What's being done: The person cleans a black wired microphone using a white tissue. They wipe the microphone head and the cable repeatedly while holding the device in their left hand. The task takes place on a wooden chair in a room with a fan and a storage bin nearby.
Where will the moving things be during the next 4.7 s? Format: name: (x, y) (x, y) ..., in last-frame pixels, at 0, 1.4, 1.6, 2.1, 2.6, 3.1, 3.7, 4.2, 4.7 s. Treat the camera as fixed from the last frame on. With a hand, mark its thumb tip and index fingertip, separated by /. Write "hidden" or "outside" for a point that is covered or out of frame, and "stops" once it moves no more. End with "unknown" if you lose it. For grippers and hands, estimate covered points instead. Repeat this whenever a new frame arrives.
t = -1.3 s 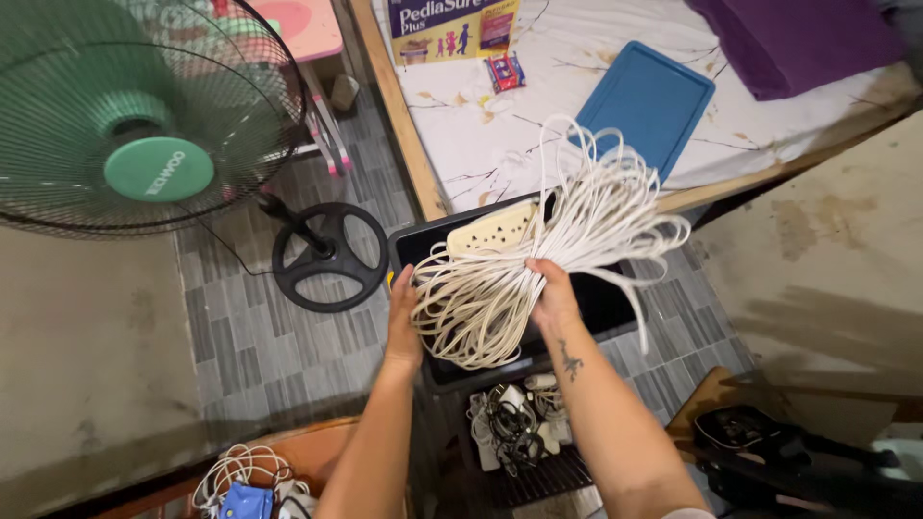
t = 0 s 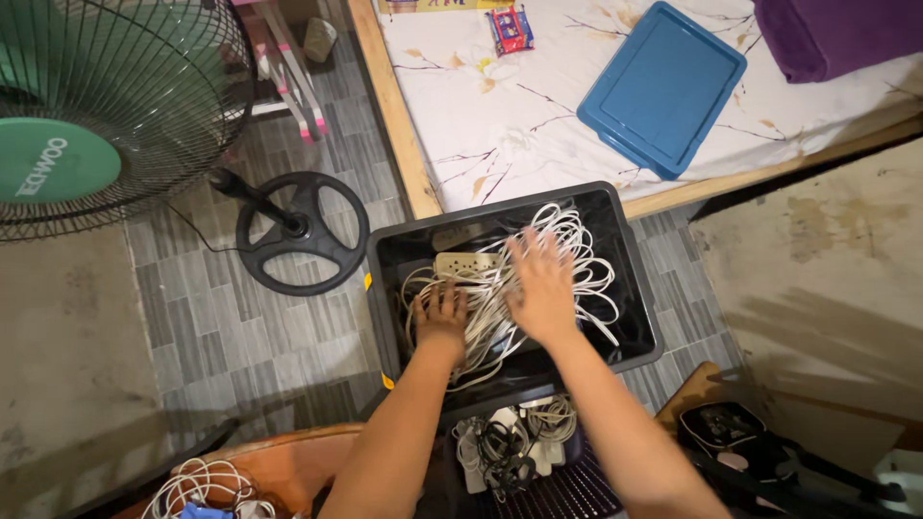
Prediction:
coiled white extension cord: (502, 296) (545, 250) stops
crumpled dirty tissues: hidden outside outside outside outside (358, 498) (325, 473) stops
blue and white wipes pack: (202, 512) (202, 512) (202, 512) (202, 512) (202, 512) (202, 512) (202, 512) (253, 491) (247, 485)
left hand: (458, 369)/(461, 292) outside outside outside outside/(365, 518) outside (404, 497)/(368, 485) (282, 494)/(268, 489) (283, 486)/(266, 482)
right hand: (510, 295)/(518, 247) outside outside (398, 518)/(395, 513) (395, 488)/(347, 505) (379, 440)/(373, 435) (350, 398)/(340, 388) (257, 457)/(238, 459) (257, 470)/(259, 468)

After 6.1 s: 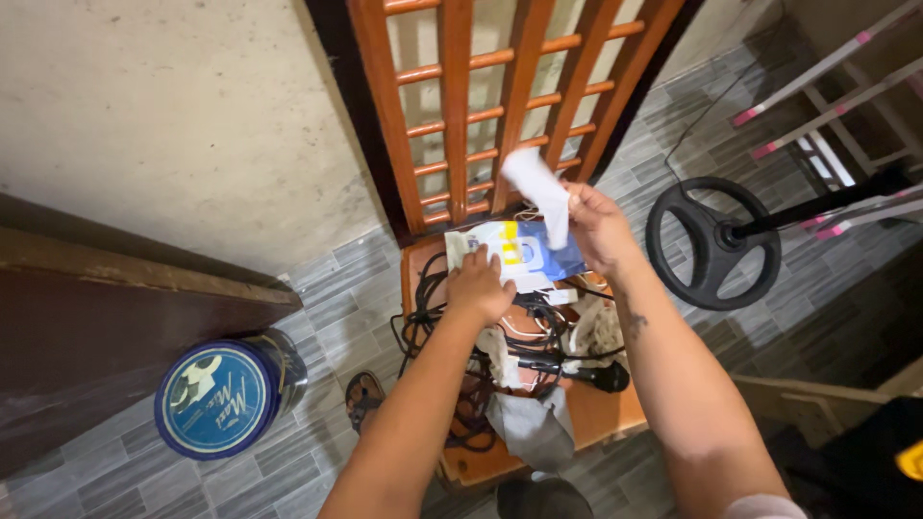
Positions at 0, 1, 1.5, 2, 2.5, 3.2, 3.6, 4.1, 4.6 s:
black wired microphone: (580, 372) (580, 372) (580, 372) (580, 372) (580, 372) (580, 372) (565, 363) (551, 357) (596, 343)
white tissue: (539, 192) (532, 366) (532, 368) (545, 363) (608, 343) (618, 342) (624, 342) (537, 418) (513, 411)
torn white tissue piece: hidden hidden hidden hidden (449, 310) (475, 254) stops
left hand: (512, 282)/(494, 254) (531, 339)/(534, 344) (530, 368)/(520, 377) (480, 357)/(476, 353) (431, 294)/(436, 277) (449, 258)/(441, 243) (525, 366)/(527, 342) (515, 368)/(518, 300) (555, 359)/(550, 317)
right hand: (570, 201)/(565, 200) (568, 339)/(560, 341) (541, 393)/(540, 387) (619, 354)/(617, 354) (634, 323)/(622, 324) (505, 253)/(499, 237) (634, 342)/(645, 319) (525, 391)/(546, 377) (523, 377)/(509, 363)

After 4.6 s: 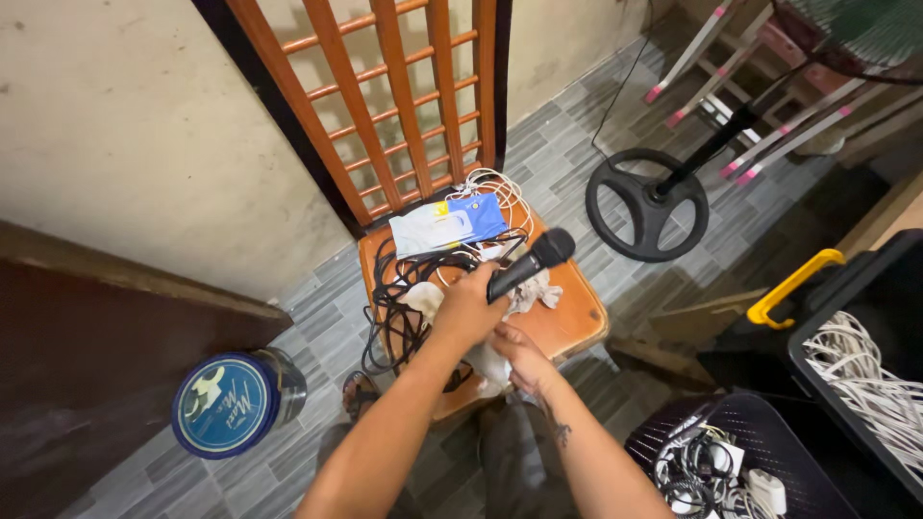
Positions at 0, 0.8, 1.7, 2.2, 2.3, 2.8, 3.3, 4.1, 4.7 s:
black wired microphone: (522, 268) (482, 192) (328, 46) hidden hidden (312, 17) outside (297, 227) (325, 200)
white tissue: (490, 366) (483, 287) (502, 300) hidden hidden hidden hidden (444, 277) (546, 276)
left hand: (505, 301)/(495, 267) (492, 230)/(488, 206) (406, 129)/(381, 62) unknown
right hand: (494, 335)/(481, 326) (478, 296)/(487, 276) (497, 280)/(498, 255) (425, 327)/(480, 260) (420, 289)/(449, 259) (396, 313)/(442, 272) (458, 175)/(464, 194) (389, 201)/(388, 206) (482, 220)/(478, 235)

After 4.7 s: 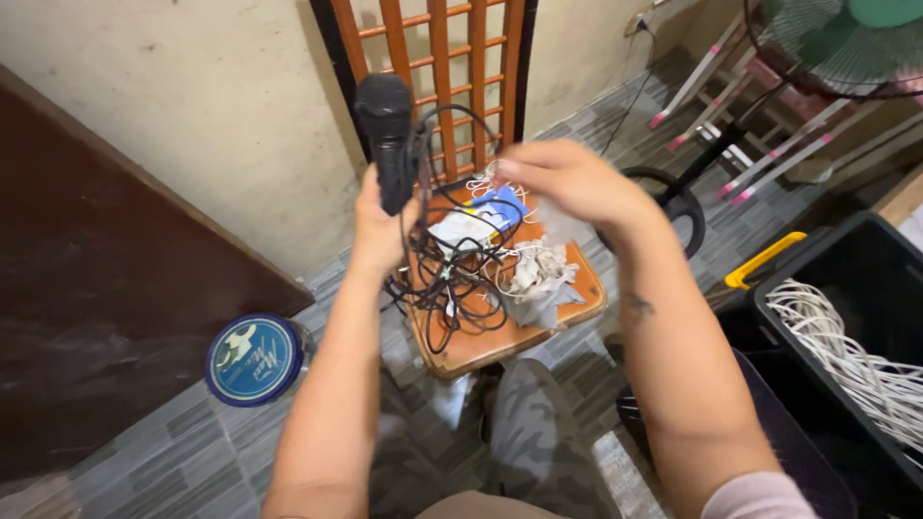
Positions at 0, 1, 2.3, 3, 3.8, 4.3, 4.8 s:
black wired microphone: (389, 148) (393, 167) (418, 152) (390, 151) (371, 159) (408, 170) (386, 171)
white tissue: (562, 223) hidden (496, 278) (498, 293) (537, 294) (566, 295) (608, 209)
left hand: (424, 194)/(408, 173) (425, 206)/(413, 185) (447, 197)/(436, 173) (421, 195)/(407, 178) (398, 192)/(397, 185) (430, 205)/(420, 189) (414, 209)/(410, 183)
right hand: (513, 172)/(507, 191) (488, 245)/(487, 248) (478, 262)/(453, 248) (470, 263)/(463, 267) (463, 258)/(465, 253) (556, 267)/(552, 265) (649, 146)/(636, 158)

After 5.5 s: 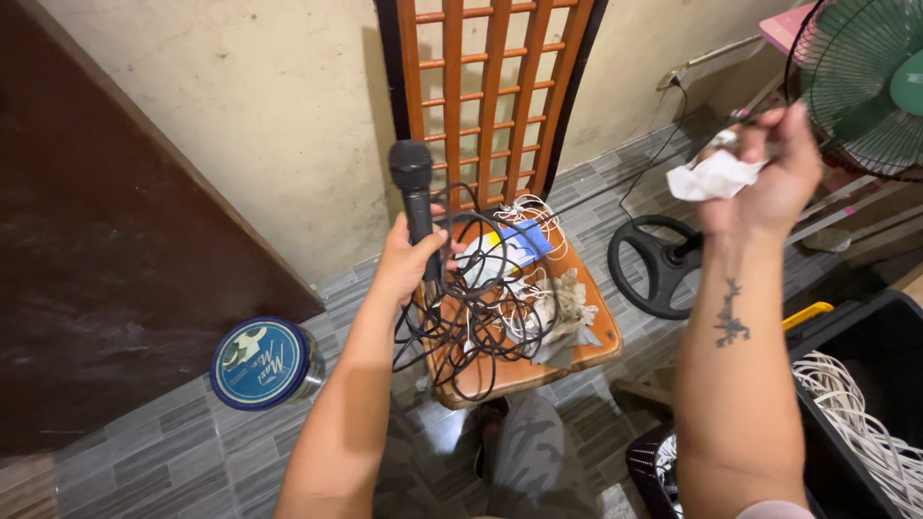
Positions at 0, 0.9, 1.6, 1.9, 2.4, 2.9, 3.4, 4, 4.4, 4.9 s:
black wired microphone: (417, 205) (393, 205) (406, 136) (418, 90) (491, 230) (480, 290) (473, 319) (584, 348) (584, 347) (549, 328)
white tissue: (712, 177) (903, 47) (601, 238) (540, 277) (564, 291) (468, 336) (461, 358) (568, 359) (551, 384) (535, 352)
left hand: (444, 233)/(438, 209) (417, 231)/(409, 212) (437, 175)/(427, 149) (450, 144)/(444, 106) (498, 270)/(497, 242) (440, 302)/(488, 300) (401, 346)/(442, 310) (473, 423)/(456, 372) (524, 415)/(511, 352) (479, 379)/(523, 374)
right hand: (805, 110)/(770, 134) outside/(905, 18) (529, 264)/(534, 245) (541, 253)/(534, 241) (550, 292)/(561, 271) (471, 369)/(477, 360) (448, 355)/(494, 314) (597, 342)/(568, 327) (564, 362)/(563, 328) (556, 299)/(563, 291)

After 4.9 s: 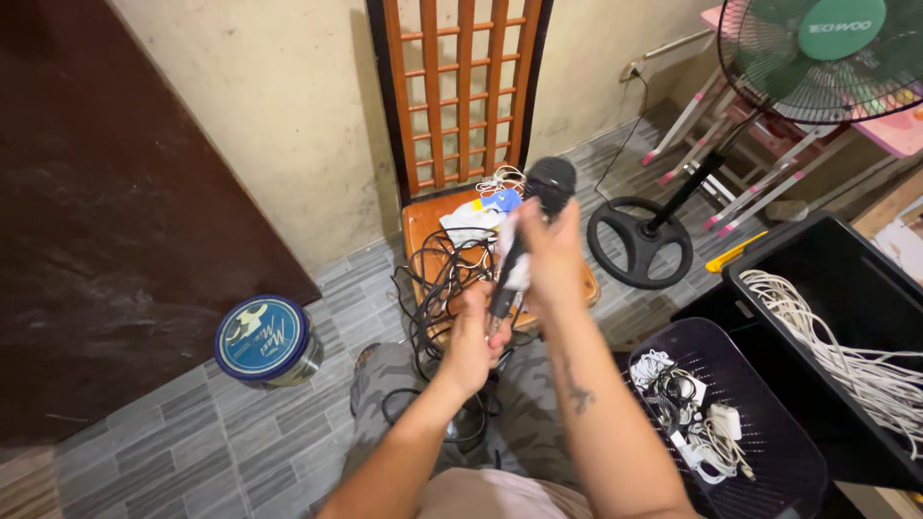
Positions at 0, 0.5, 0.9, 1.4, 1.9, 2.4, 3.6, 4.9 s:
black wired microphone: (526, 238) (513, 239) (505, 209) (385, 173) (71, 277) (326, 286) (439, 185) (221, 276)
white tissue: (515, 252) (550, 270) (534, 198) (493, 265) (573, 271) (510, 208) (583, 169) (630, 223)
left hand: (471, 293)/(509, 292) (473, 291)/(505, 293) (500, 268)/(511, 264) (430, 223)/(452, 219) (120, 291)/(160, 270) (369, 322)/(360, 306) (486, 227)/(487, 222) (294, 281)/(296, 275)
right hand: (528, 201)/(534, 201) (609, 234)/(585, 225) (523, 220)/(527, 185) (502, 276)/(474, 284) (569, 284)/(558, 280) (500, 219)/(491, 213) (579, 184)/(565, 172) (581, 215)/(558, 216)

